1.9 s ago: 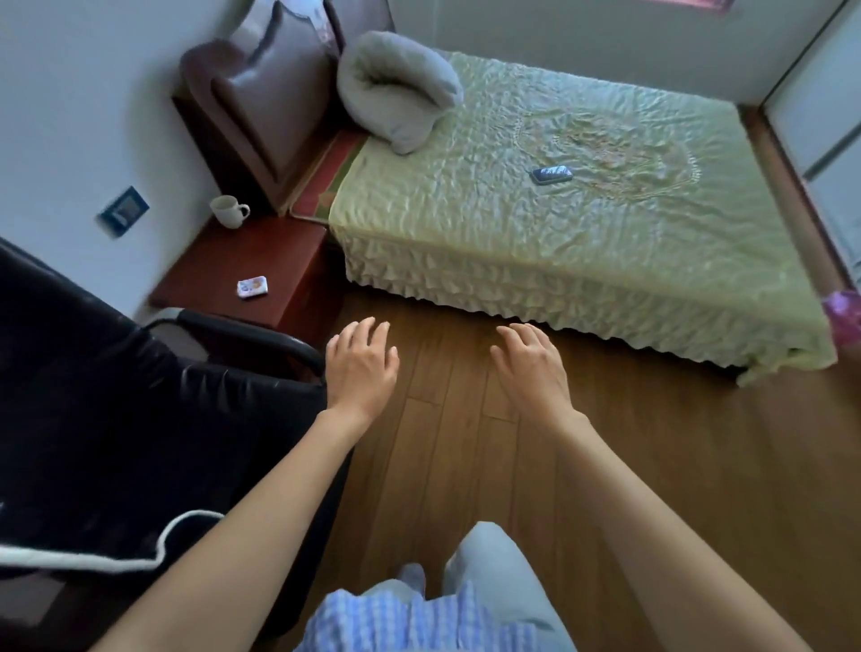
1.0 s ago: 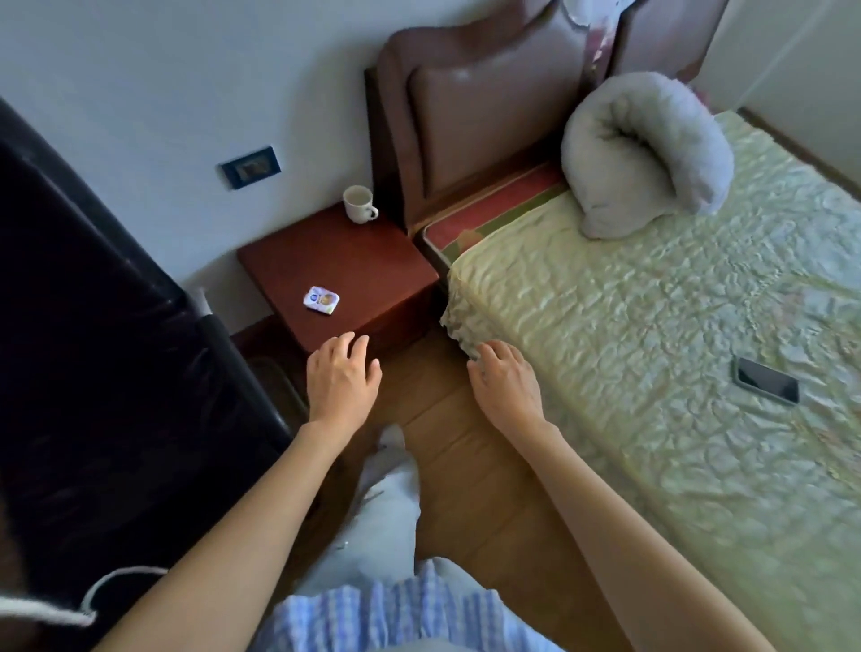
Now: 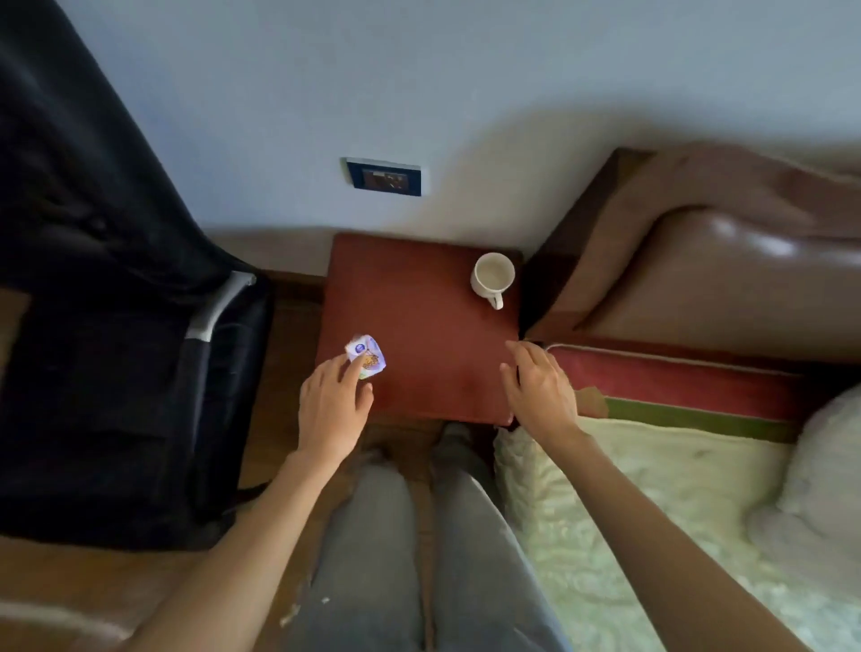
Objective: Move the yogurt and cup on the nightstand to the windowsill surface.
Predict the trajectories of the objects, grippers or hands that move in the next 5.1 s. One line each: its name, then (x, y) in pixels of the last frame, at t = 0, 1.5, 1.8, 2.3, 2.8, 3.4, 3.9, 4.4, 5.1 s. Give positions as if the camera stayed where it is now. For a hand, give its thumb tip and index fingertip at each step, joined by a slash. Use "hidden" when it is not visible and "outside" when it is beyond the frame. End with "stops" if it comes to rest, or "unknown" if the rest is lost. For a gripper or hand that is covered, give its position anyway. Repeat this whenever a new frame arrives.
small purple and white yogurt pack: (366, 356) (370, 356) (376, 355) (376, 347) (294, 467) outside outside outside outside
white mug: (492, 277) (493, 273) (492, 268) (483, 292) (399, 400) outside outside outside outside
left hand: (364, 390)/(357, 366) (377, 362)/(363, 341) (375, 356)/(371, 337) (374, 346)/(364, 329) (299, 461)/(273, 442) outside outside outside outside
right hand: (508, 366)/(513, 344) (492, 304)/(498, 301) (498, 290)/(505, 294) (495, 296)/(500, 294) (414, 402)/(421, 398) outside outside outside outside

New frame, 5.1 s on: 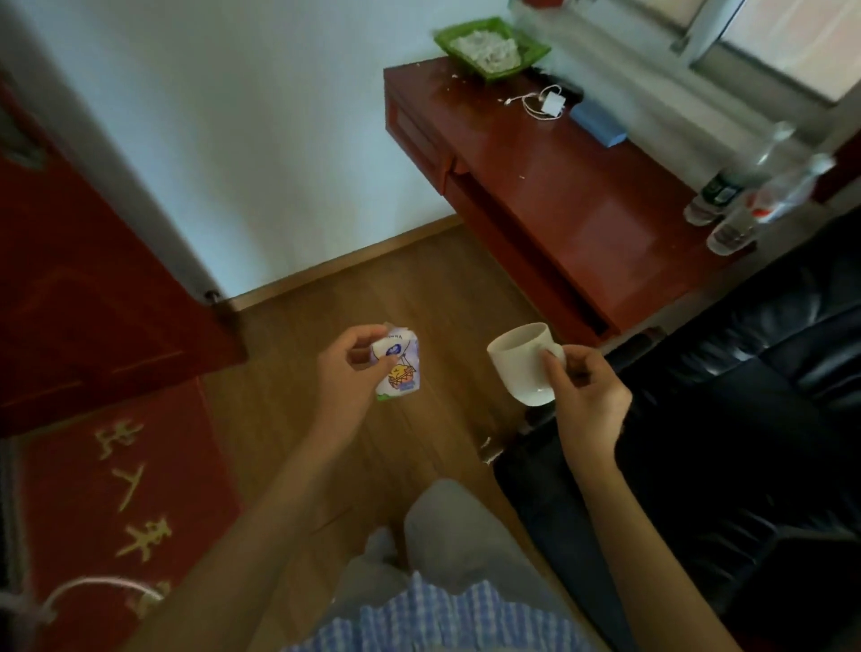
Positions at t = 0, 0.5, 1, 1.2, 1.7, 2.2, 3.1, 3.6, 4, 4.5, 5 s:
small purple and white yogurt pack: (396, 363) (443, 219) (534, 159) (563, 144) (602, 138) (622, 153) (630, 151) stops
white mug: (526, 363) (544, 242) (607, 176) (623, 170) (637, 133) (647, 139) (655, 149) (667, 152) (677, 155) (671, 164) (678, 163)
left hand: (395, 359)/(390, 333) (443, 214)/(442, 194) (533, 159)/(540, 140) (562, 145)/(572, 126) (602, 140)/(614, 126) (621, 147)/(631, 145) (578, 178)/(588, 169) (561, 192)/(573, 179) stops
right hand: (551, 356)/(556, 352) (562, 229)/(566, 231) (625, 168)/(630, 170) (640, 167)/(644, 165) (647, 140)/(651, 138) (654, 148)/(657, 147) (665, 152)/(667, 156) (680, 149)/(678, 157) (684, 154)/(681, 164) (654, 176)/(652, 183) (672, 172)/(664, 182)

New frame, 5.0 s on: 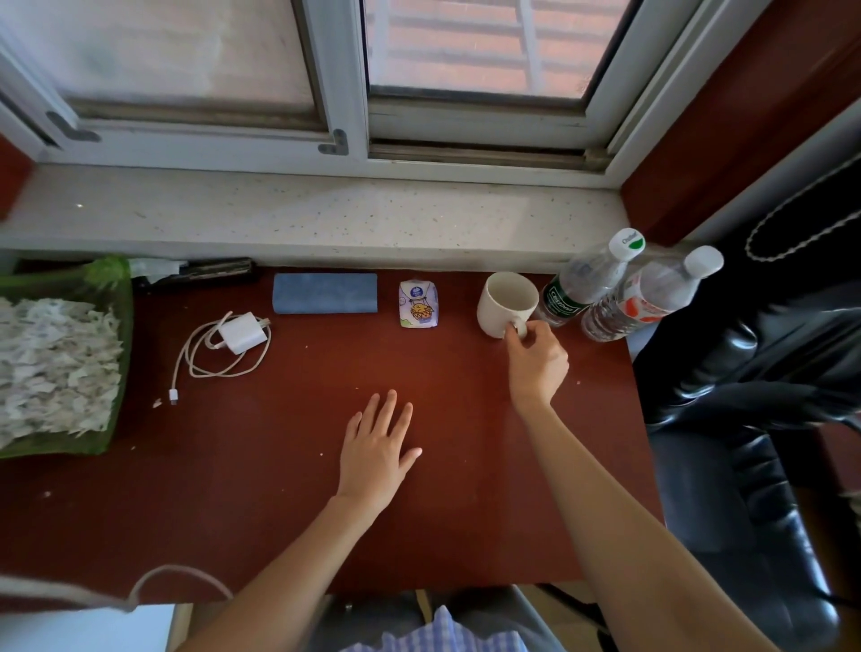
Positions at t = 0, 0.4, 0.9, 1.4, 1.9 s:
right hand: (515, 323)/(520, 344) (512, 329)/(521, 351) (504, 324)/(513, 341) (512, 326)/(514, 330) (520, 368)/(533, 354)

